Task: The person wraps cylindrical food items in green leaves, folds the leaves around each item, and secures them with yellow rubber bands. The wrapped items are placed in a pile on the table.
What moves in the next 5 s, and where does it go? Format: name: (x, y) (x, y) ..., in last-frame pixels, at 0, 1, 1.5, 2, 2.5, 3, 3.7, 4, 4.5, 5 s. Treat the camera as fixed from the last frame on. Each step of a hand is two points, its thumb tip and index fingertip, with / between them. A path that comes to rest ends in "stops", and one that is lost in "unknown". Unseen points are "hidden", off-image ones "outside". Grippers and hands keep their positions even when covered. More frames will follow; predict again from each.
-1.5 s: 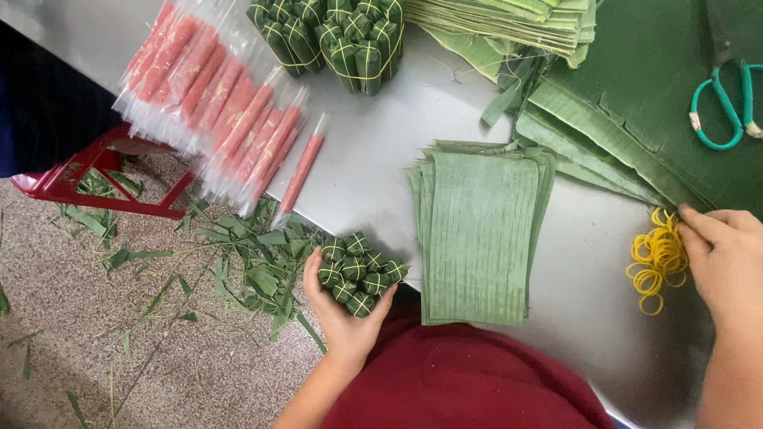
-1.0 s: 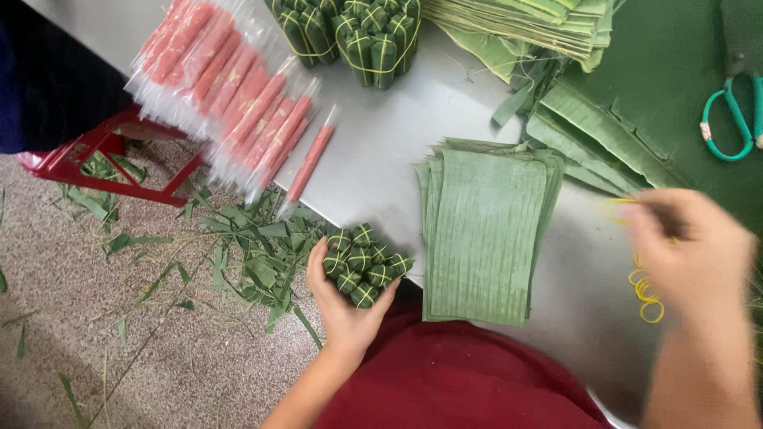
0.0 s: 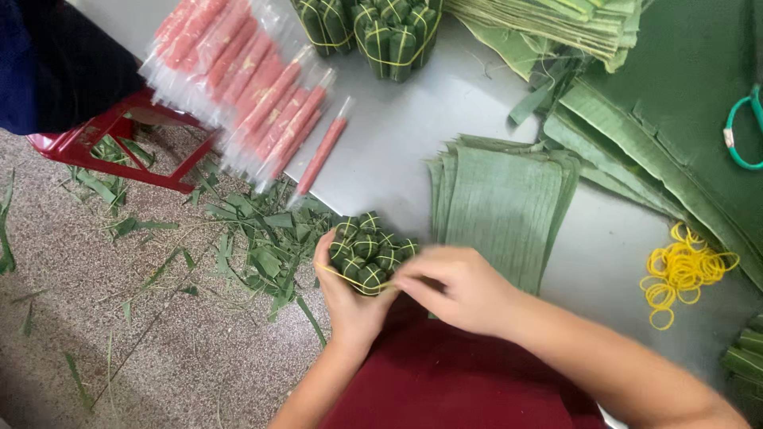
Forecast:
bundle of leaf-wrapped rolls: (368, 253) (383, 199) (388, 144) (387, 99) stops
bunch of light green leaf sheets: hidden hidden hidden outside (592, 88) (582, 87) (598, 90) (541, 108) (572, 67) hidden
light green leaf piece: hidden hidden hidden hidden hidden hidden (491, 234) (498, 263) (390, 136) (259, 166)
left hand: (405, 272)/(331, 234) (402, 230)/(343, 170) (403, 180)/(351, 116) (397, 165)/(380, 134) (513, 103)/(522, 93) (455, 115)/(480, 102) (419, 138)/(470, 123) (440, 166)/(486, 143) (398, 154)/(418, 136) (275, 181)/(282, 164)
right hand: (403, 287)/(398, 284) (433, 201)/(404, 174) unknown

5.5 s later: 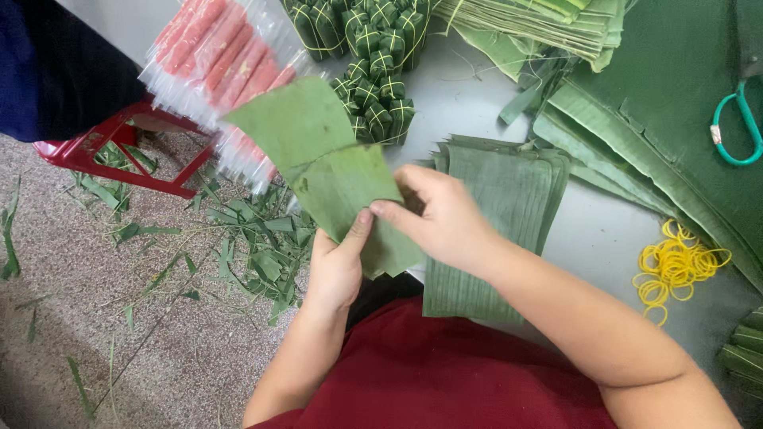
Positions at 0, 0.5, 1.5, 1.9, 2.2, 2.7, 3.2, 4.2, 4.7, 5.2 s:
light green leaf piece: (328, 173) (251, 183) (477, 298) (499, 226) (495, 227) (487, 229) (496, 227) (489, 216) (482, 248) (494, 248)
pink sausage in plastic sleeve: (311, 162) (311, 162) (311, 162) (333, 146) (350, 173) (487, 256) (504, 250) hidden hidden hidden
left hand: (361, 216)/(363, 198) (280, 225)/(302, 213) (469, 304)/(467, 297) (329, 159)/(321, 136) (361, 195)/(346, 159) (446, 247)/(447, 249) (470, 285)/(478, 253) (461, 309)/(469, 292) (455, 309)/(471, 290) (484, 253)/(481, 246)
right hand: (375, 212)/(387, 204) (307, 274)/(308, 254) (479, 264)/(498, 272) (495, 270)/(480, 248) (465, 285)/(467, 247) (514, 266)/(509, 280) (496, 287)/(502, 260) (504, 250)/(502, 226) (495, 306)/(491, 258) (504, 267)/(510, 248)

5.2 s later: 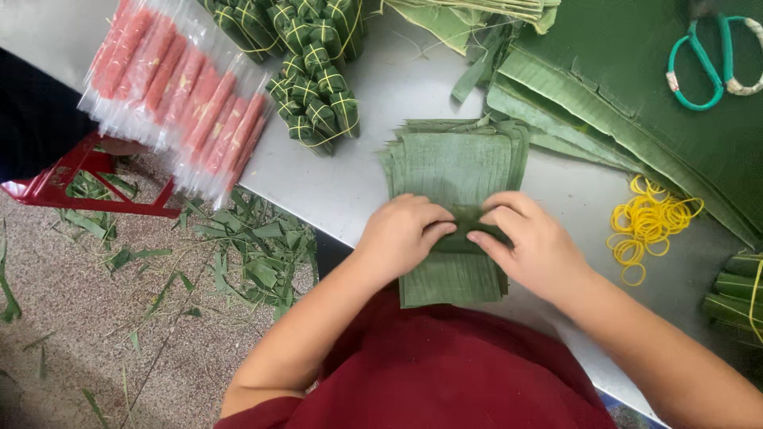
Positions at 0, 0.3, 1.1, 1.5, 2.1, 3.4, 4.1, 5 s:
dark green leaf wrapper (roll): (453, 214) (457, 230) (444, 189) (445, 149) (429, 207) (440, 297) (476, 241) (453, 240)
left hand: (452, 233)/(450, 225) (448, 250)/(450, 228) (444, 199)/(439, 184) (442, 170)/(441, 138) (440, 213)/(444, 181) (430, 278)/(469, 247) (453, 285)/(474, 233) (467, 287)/(427, 207)
right hand: (475, 244)/(478, 224) (465, 259)/(463, 230) (462, 204)/(461, 182) (462, 173)/(454, 148) (453, 232)/(458, 173) (433, 291)/(428, 272) (487, 245)/(478, 238) (680, 208)/(685, 210)

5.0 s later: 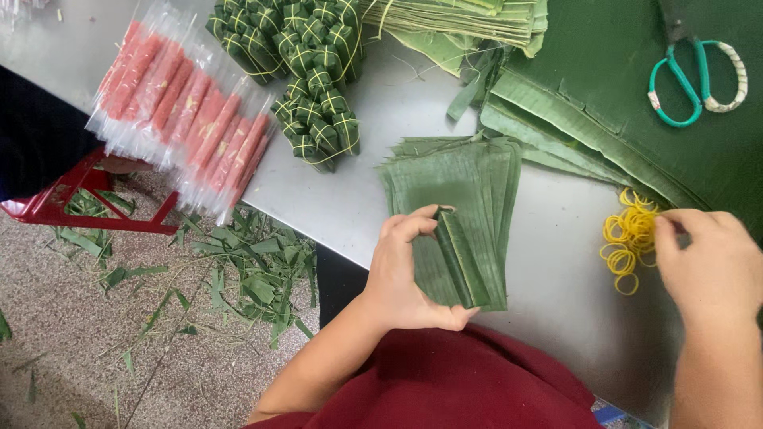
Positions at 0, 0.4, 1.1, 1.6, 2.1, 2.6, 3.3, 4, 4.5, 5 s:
dark green leaf wrapper (roll): (460, 257) (462, 266) (472, 275) (489, 290) (471, 284) (467, 266) (462, 266) (424, 251) (422, 238) (471, 299)
yellow rubber band: hidden (669, 238) (466, 246) (487, 294) (465, 270) (468, 252) (541, 276) (450, 255) (454, 246) (474, 282)
left hand: (469, 303)/(430, 226) (457, 306)/(446, 224) (466, 312)/(454, 232) (481, 304)/(478, 270) (487, 306)/(457, 255) (470, 284)/(454, 239) (471, 285)/(441, 238) (401, 289)/(432, 210) (407, 275)/(426, 205) (455, 335)/(453, 243)
right hand: (668, 225)/(673, 227) (650, 220)/(654, 225) (482, 248)/(482, 241) (494, 282)/(483, 259) (477, 267)/(472, 245) (491, 263)/(486, 265) (527, 257)/(515, 263) (461, 254)/(469, 242) (463, 246)/(464, 224) (489, 240)/(481, 251)

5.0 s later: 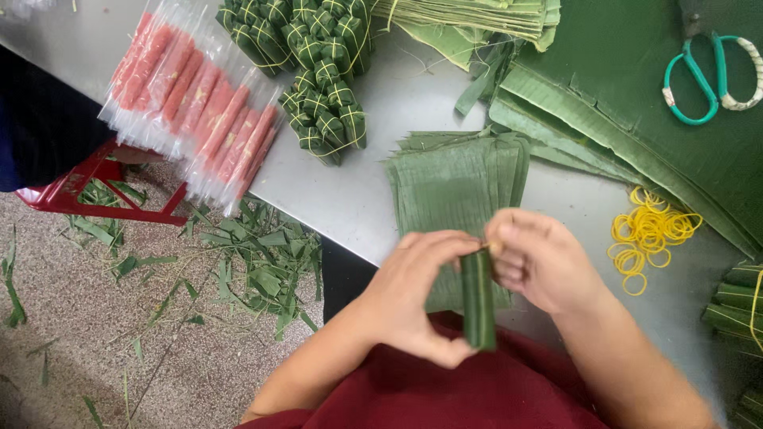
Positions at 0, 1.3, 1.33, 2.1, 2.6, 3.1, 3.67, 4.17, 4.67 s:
bundle of leaf-wrapped rolls: (323, 116) (323, 116) (323, 116) (323, 116) (323, 116) (331, 154) (409, 52) (398, 54) (398, 54)
dark green leaf wrapper (roll): (478, 298) (450, 251) (451, 246) (414, 241) (346, 149) hidden hidden hidden hidden
yellow rubber band: (482, 280) (475, 262) (472, 257) (422, 229) hidden hidden hidden hidden hidden
left hand: (461, 333)/(461, 241) (465, 289)/(423, 206) (463, 285)/(426, 202) (422, 289)/(401, 187) (371, 209)/(355, 181) (369, 182)/(296, 150) (399, 112)/(385, 69) (443, 179)/(437, 131) (411, 215)/(413, 175)
right hand: (498, 238)/(489, 250) (466, 287)/(441, 253) (464, 288)/(443, 254) (429, 233)/(413, 190) (344, 170)/(328, 138) (375, 210)/(372, 165) (433, 112)/(444, 61) outside outside

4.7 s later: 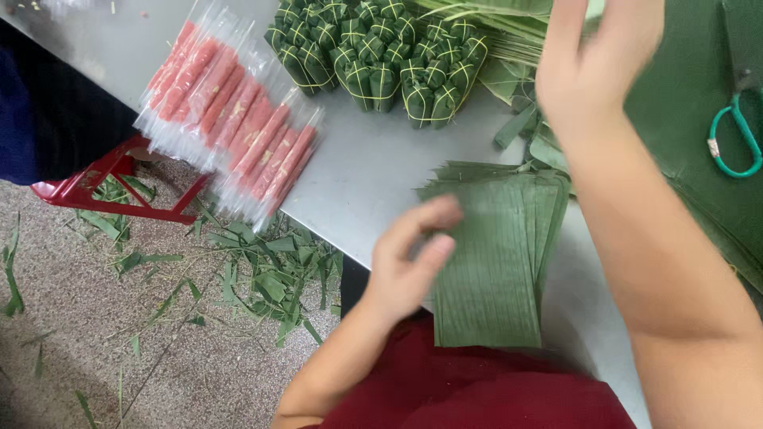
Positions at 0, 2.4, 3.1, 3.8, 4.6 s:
bunch of light green leaf sheets: (572, 10) (393, 51) stops
light green leaf piece: hidden (399, 214) (381, 187) (581, 172) (459, 299)
left hand: (446, 239)/(449, 199) (390, 217)/(420, 203) (391, 202)/(420, 212) (442, 292)/(415, 300) (427, 248)/(457, 245)
right hand: (558, 14)/(555, 15) (541, 34)/(548, 35) (479, 347)/(478, 344) (583, 175)/(583, 155) (478, 316)/(446, 286)

